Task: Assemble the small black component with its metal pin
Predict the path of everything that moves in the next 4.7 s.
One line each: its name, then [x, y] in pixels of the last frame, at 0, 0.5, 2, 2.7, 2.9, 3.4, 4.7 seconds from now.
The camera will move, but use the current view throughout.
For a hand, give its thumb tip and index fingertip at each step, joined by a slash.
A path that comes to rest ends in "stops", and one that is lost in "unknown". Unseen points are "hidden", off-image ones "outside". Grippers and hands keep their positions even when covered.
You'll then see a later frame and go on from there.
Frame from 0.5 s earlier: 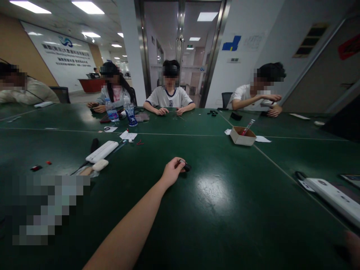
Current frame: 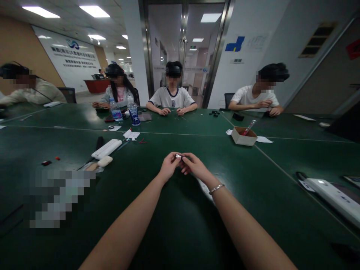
left hand: [182, 157]/[181, 156] [182, 159]/[182, 158] [180, 156]/[177, 169] [180, 157]/[178, 168] [180, 157]/[177, 167] [180, 159]/[178, 165] [181, 159]/[180, 164]

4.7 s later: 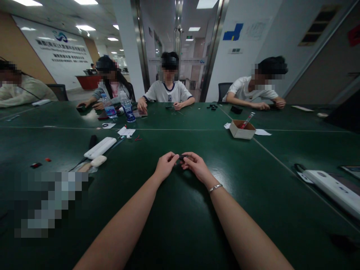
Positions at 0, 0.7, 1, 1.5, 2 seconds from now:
left hand: [178, 155]/[177, 161] [178, 154]/[175, 164] [177, 153]/[174, 164] [174, 150]/[172, 161] [175, 149]/[173, 160]
right hand: [184, 159]/[182, 155] [183, 160]/[182, 156] [182, 159]/[180, 156] [178, 153]/[176, 150] [179, 156]/[177, 151]

